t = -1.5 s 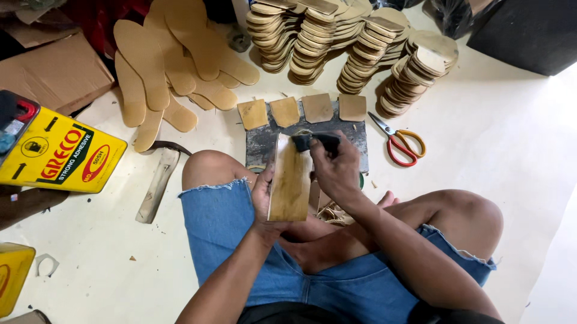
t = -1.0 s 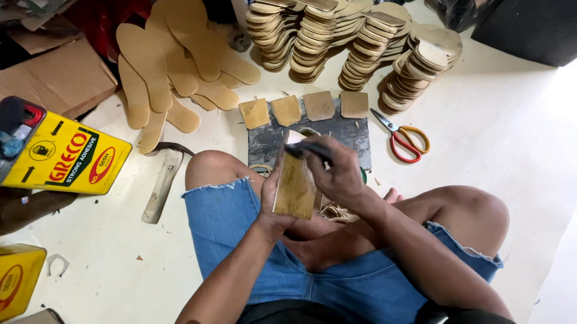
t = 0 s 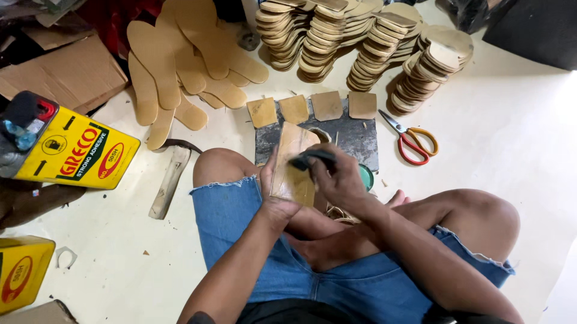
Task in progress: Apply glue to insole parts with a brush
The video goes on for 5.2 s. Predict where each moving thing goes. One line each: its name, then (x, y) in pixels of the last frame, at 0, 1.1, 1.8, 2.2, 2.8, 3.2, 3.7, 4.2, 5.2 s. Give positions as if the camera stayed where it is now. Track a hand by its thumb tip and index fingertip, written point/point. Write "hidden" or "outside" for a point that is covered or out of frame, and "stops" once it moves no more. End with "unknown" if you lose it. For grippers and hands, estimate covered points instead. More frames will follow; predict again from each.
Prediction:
rectangular tan insole sheet: (294, 165) (271, 142) (274, 147) (269, 144) (283, 153) (277, 174) (282, 166) (286, 176) (270, 108)
black glue brush: (312, 159) (303, 176) (313, 159) (304, 169) (319, 156) (350, 125) (321, 140) (326, 134) (339, 148)
left hand: (277, 145)/(301, 143) (249, 137)/(266, 130) (250, 130)/(265, 124) (248, 129)/(272, 121) (258, 138)/(275, 127) (258, 157)/(284, 150) (263, 152)/(284, 145) (269, 159)/(288, 152) (237, 90)/(275, 79)
right hand: (311, 158)/(305, 152) (299, 178)/(296, 171) (311, 161)/(307, 156) (302, 173)/(297, 163) (316, 156)/(313, 148) (348, 126)/(347, 120) (320, 143)/(316, 137) (323, 133)/(322, 128) (339, 154)/(334, 152)

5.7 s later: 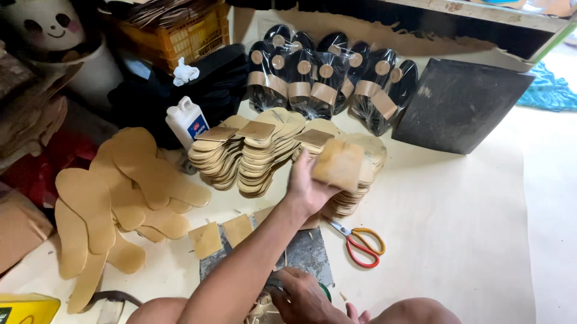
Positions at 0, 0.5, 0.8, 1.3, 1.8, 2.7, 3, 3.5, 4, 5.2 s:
rectangular tan insole sheet: (338, 165) (364, 162) stops
black glue brush: (275, 286) (285, 266) (266, 281) (270, 296) (272, 265) (285, 273) (294, 258) (342, 229) (324, 234) (262, 269)
small round glue jar: (255, 281) (255, 281) (247, 284) (247, 288) (237, 281) (241, 276) stops
small tan heel piece: (263, 216) (263, 216) (263, 216) (263, 216) (263, 216) (263, 216) (263, 216) (263, 216) (267, 224) (223, 297)
left hand: (306, 147)/(339, 147) (236, 199)/(237, 189) (258, 315)/(242, 250) (265, 306)/(250, 261) (263, 298)/(233, 255) (260, 293)/(239, 259) (259, 294)/(236, 256) (223, 231)/(216, 221) (264, 233)/(259, 216) (197, 312)/(222, 276)
right hand: (278, 292)/(275, 288) (282, 271)/(278, 263) (267, 284)/(260, 273) (275, 309)/(268, 299) (267, 273)/(269, 267) (279, 278)/(290, 277) (291, 263)/(298, 261) (340, 231)/(341, 232) (321, 236)/(324, 231) (262, 273)/(261, 290)

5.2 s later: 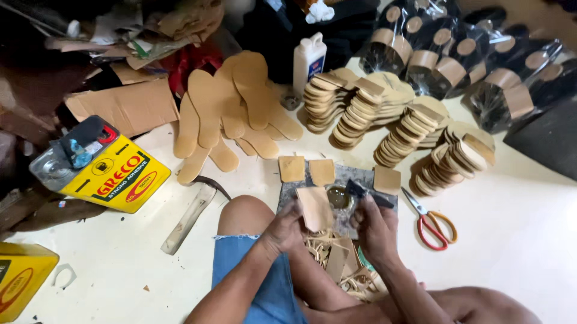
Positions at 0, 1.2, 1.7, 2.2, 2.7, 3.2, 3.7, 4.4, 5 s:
black glue brush: (368, 194) (361, 201) (338, 218) (349, 220) (359, 214) (371, 204) (345, 225) (390, 189) (344, 204)
small tan heel piece: (315, 208) (325, 202) (319, 209) (339, 214) (347, 218) (334, 217) (327, 208) (332, 232) (320, 207)
left hand: (301, 207)/(317, 193) (312, 198)/(325, 189) (313, 202)/(319, 192) (335, 225)/(341, 201) (348, 242)/(349, 212) (330, 215)/(338, 202) (316, 201)/(329, 197) (320, 217)/(336, 209) (308, 202)/(319, 198)
right hand: (366, 197)/(362, 210) (361, 205)/(359, 206) (329, 226)/(331, 215) (350, 214)/(360, 223) (355, 207)/(362, 215) (364, 203)/(362, 198) (334, 226)/(342, 237) (385, 189)/(389, 195) (341, 209)/(341, 207)

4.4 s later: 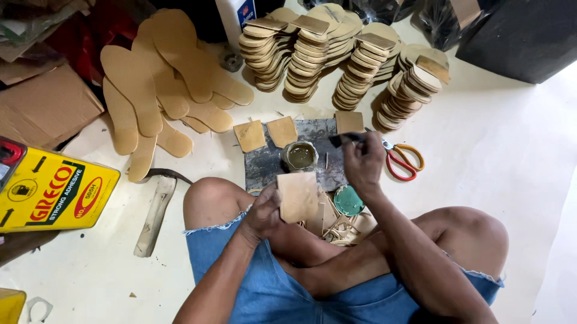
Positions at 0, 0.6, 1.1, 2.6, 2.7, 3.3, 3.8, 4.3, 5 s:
black glue brush: (347, 139) (304, 166) (324, 159) (314, 166) (319, 157) (320, 160) (314, 172) (332, 166) (396, 126)
small tan heel piece: (298, 197) (282, 175) (272, 163) (288, 176) (289, 176) (288, 172) (284, 166) (255, 154) (321, 112)
left hand: (281, 186)/(298, 173) (268, 172)/(280, 165) (259, 167)/(269, 153) (276, 175)/(287, 166) (276, 173)/(288, 164) (278, 175)/(284, 157) (272, 171)/(277, 153) (235, 156)/(249, 143) (311, 85)/(321, 96)
right hand: (342, 139)/(348, 145) (301, 172)/(301, 169) (319, 165)/(317, 167) (309, 165)/(309, 160) (314, 157)/(316, 151) (322, 159)/(322, 154) (316, 171)/(313, 173) (329, 170)/(329, 153) (398, 127)/(402, 132)

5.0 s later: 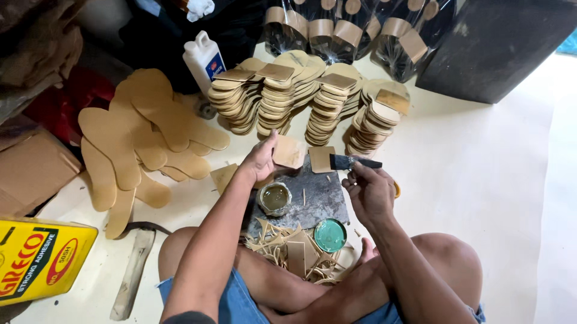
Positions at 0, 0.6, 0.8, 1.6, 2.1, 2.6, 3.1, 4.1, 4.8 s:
black glue brush: (353, 163) (320, 187) (317, 190) (291, 210) (291, 210) (291, 210) (291, 210) (291, 210) hidden
round green jar lid: (330, 235) (330, 235) (330, 235) (326, 238) (304, 208) (271, 239) (276, 239) (235, 216) (274, 196)
small tan heel piece: (288, 151) (296, 164) stops
left hand: (276, 128)/(288, 136) (276, 229)/(264, 179) (283, 225)/(271, 186) (279, 219)/(263, 189) (258, 214)/(233, 186) (256, 216)/(280, 211) (276, 229)/(280, 229) (237, 220)/(242, 199) (298, 201)/(281, 178)
right hand: (355, 164)/(359, 168) (318, 187)/(317, 177) (314, 195)/(312, 184) (320, 227)/(328, 213) (322, 201)/(320, 197) (275, 226)/(273, 209) (280, 212)/(283, 213) (329, 181)/(354, 150) (332, 178)/(326, 170)

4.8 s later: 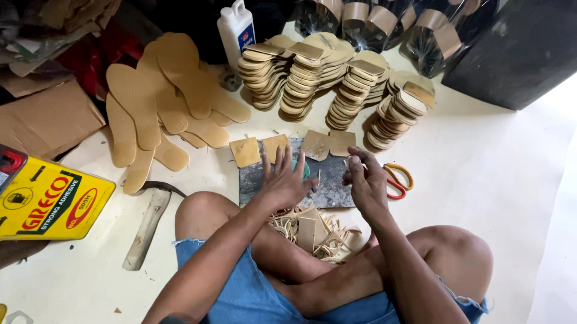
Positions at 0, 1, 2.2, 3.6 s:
black glue brush: hidden (310, 185) outside outside
small round glue jar: (298, 176) (289, 183) outside outside
round green jar lid: (298, 168) (288, 174) outside outside
left hand: (322, 175)/(303, 153) (287, 174)/(277, 170) outside outside
right hand: (357, 157)/(351, 150) (330, 171)/(324, 167) (330, 211)/(322, 195) (373, 208)/(368, 191)

